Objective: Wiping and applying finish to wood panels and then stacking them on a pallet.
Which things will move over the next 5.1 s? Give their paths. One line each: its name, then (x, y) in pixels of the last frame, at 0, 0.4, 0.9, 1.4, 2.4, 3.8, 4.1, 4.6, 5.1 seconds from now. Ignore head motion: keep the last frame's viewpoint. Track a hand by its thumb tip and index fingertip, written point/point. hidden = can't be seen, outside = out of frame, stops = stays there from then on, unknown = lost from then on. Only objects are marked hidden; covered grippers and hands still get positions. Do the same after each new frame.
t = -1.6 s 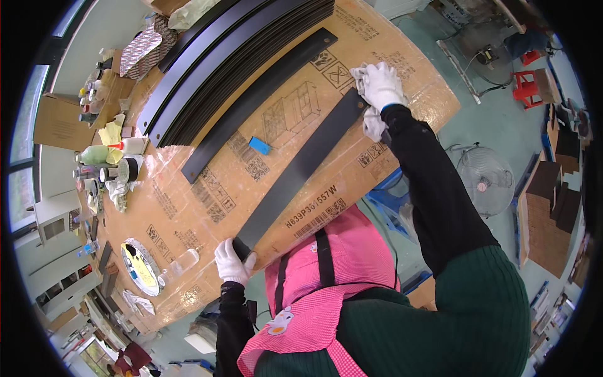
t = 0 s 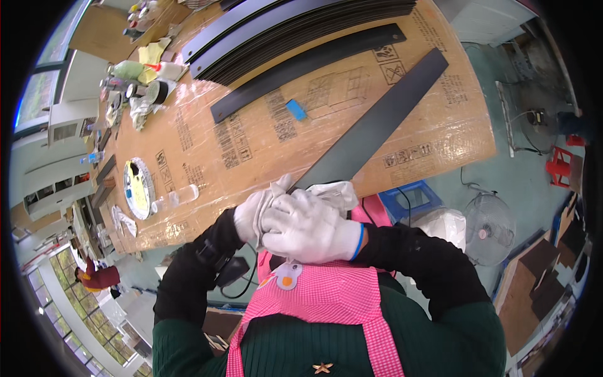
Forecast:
long black wood panel: (367, 135) (340, 157) (327, 170) (310, 165) (244, 198) (228, 215) (224, 217) (225, 222) (227, 221)
white cloth rag: (316, 196) (401, 88) (401, 106) (418, 90) (426, 90) stops
small blue block: (296, 109) (296, 109) (296, 109) (296, 109) (296, 109) (289, 89) (288, 77) (271, 106) (311, 128)
left hand: (281, 177)/(306, 189) (270, 183)/(308, 211) (220, 241)/(247, 257) (229, 258)/(232, 260) (255, 212)/(249, 187) (245, 220)/(217, 196) (241, 221)/(211, 199) (242, 225)/(213, 202) (243, 226)/(215, 202)
right hand: (283, 235)/(283, 226) (392, 89)/(394, 83) (393, 77)/(400, 76) (414, 79)/(425, 74) (280, 138)/(280, 137) (296, 81)/(272, 88) (292, 75)/(282, 77) (263, 118)/(265, 106) (305, 138)/(304, 125)

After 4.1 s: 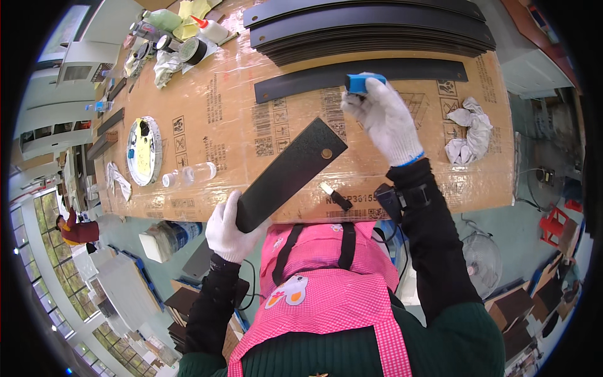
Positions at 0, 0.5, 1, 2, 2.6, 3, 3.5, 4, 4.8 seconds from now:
long black wood panel: (245, 213) (245, 218) (246, 216) (244, 203) (278, 168) (285, 145) (370, 22) (379, 23) (369, 18)
long black wood panel: (358, 70) (358, 70) (358, 70) (358, 70) (358, 70) (358, 70) (358, 70) (358, 70) (363, 90)
small blue block: (364, 84) (345, 112) (374, 147) (389, 169) (408, 169) (424, 165) (433, 151) (434, 148) (407, 109)
left hand: (264, 221)/(236, 191) (264, 225)/(238, 195) (265, 226)/(241, 196) (283, 196)/(271, 165) (322, 176)/(320, 142) (337, 150)/(340, 112) (406, 31)/outside (422, 27)/outside (322, 116)/(309, 87)
right hand: (373, 85)/(357, 82) (339, 123)/(340, 108) (369, 155)/(370, 140) (392, 164)/(390, 159) (414, 161)/(406, 162) (437, 159)/(416, 161) (441, 150)/(420, 154) (439, 152)/(419, 157) (456, 126)/(469, 112)

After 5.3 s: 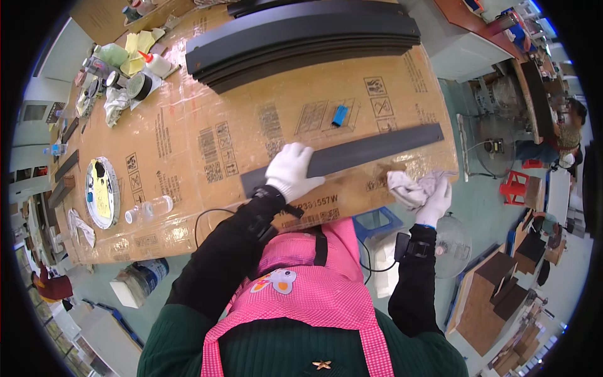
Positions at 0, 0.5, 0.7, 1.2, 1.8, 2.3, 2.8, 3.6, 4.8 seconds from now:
white cloth rag: (413, 188) (276, 167) (285, 169) (428, 150) (423, 157) (343, 164) (371, 180) (292, 173) (409, 89)
left hand: (319, 179)/(311, 152) (267, 187)/(262, 159) (269, 190)/(265, 164) (259, 195)/(257, 166) (268, 192)/(263, 163) (267, 189)/(258, 163) (273, 187)/(266, 160) (273, 186)/(256, 152) (268, 189)/(263, 161)
right hand: (445, 177)/(441, 173) (271, 170)/(276, 157) (288, 180)/(286, 168) (431, 149)/(436, 142) (411, 149)/(417, 148) (325, 157)/(332, 158) (359, 177)/(358, 175) (297, 177)/(291, 158) (421, 94)/(438, 90)

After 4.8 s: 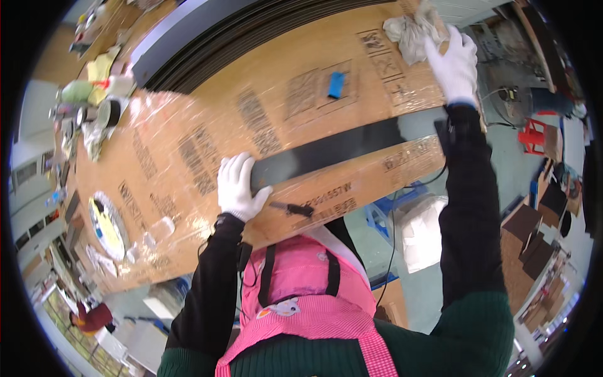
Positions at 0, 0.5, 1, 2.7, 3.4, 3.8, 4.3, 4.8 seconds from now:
long black wood panel: (356, 142) (356, 142) (356, 142) (356, 142) (356, 142) (356, 142) (371, 131) (356, 141)
black-handled scraper knife: (293, 208) (315, 207) (349, 166) (284, 173) (296, 172) (490, 124) (480, 103) (434, 96)
left hand: (267, 189)/(252, 160) (264, 185)/(250, 160) (265, 183)/(249, 159) (231, 178)/(217, 157) (217, 172)/(210, 156) (224, 163)/(214, 149) (344, 160)/(334, 125) (389, 149)/(390, 119)
right hand: (427, 42)/(447, 36) (311, 204)/(315, 193) (347, 163)/(350, 152) (284, 173)/(286, 165) (299, 172)/(299, 163) (486, 116)/(487, 115) (473, 97)/(470, 99) (433, 97)/(434, 93)

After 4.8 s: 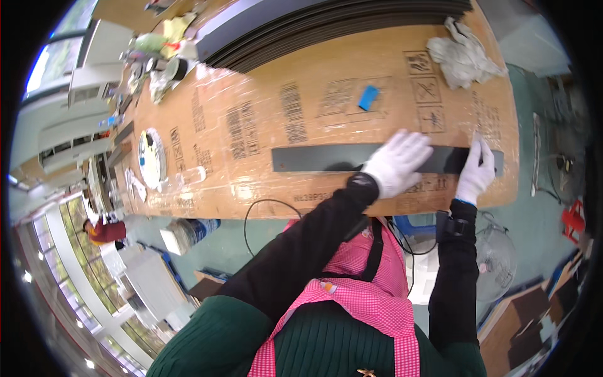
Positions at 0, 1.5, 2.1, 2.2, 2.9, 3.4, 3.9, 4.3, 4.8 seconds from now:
long black wood panel: (388, 158) (407, 153) stops
black-handled scraper knife: (477, 141) (356, 157) (317, 160) (321, 159) (332, 167) (316, 169) (326, 160) (308, 169) (383, 158)
left hand: (412, 177)/(422, 148) (297, 185)/(291, 159) (298, 183)/(292, 157) (298, 183)/(294, 158) (294, 183)/(293, 157) (292, 183)/(292, 156) (292, 186)/(293, 157) (292, 187)/(292, 156) (334, 171)/(316, 135)
right hand: (476, 141)/(480, 139) (351, 162)/(356, 153) (304, 168)/(309, 158) (308, 167)/(312, 157) (322, 175)/(326, 166) (312, 177)/(313, 168) (313, 172)/(317, 162) (303, 180)/(304, 169) (427, 150)/(430, 148)

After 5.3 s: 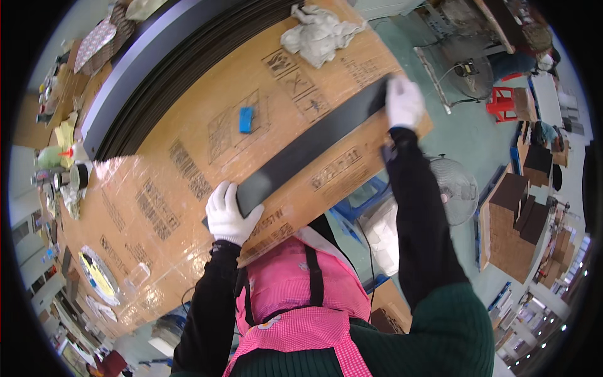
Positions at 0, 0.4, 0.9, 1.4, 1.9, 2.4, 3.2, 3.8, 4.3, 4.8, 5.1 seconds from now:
white cloth rag: (318, 35) (318, 35) (318, 35) (342, 35) (251, 190) (267, 175) (411, 78) (384, 83) (396, 84) (221, 206) (246, 190)
black-handled scraper knife: (363, 111) (414, 76) (413, 72) (248, 65) stops
left hand: (260, 205)/(239, 182) (257, 209)/(238, 183) (259, 209)/(238, 184) (239, 232)/(210, 206) (237, 228)/(215, 207) (236, 228)/(213, 208) (234, 234)/(212, 211) (231, 237)/(211, 213) (237, 230)/(213, 209) (234, 226)/(203, 206) (232, 226)/(204, 205)
right hand: (393, 84)/(395, 84) (405, 76)/(406, 78) (408, 70)/(410, 69) (331, 50)/(332, 39) (258, 205)/(255, 194) (272, 182)/(274, 163) (398, 73)/(399, 71) (382, 73)/(393, 79) (389, 68)/(402, 61) (219, 215)/(216, 201) (244, 189)/(243, 176)

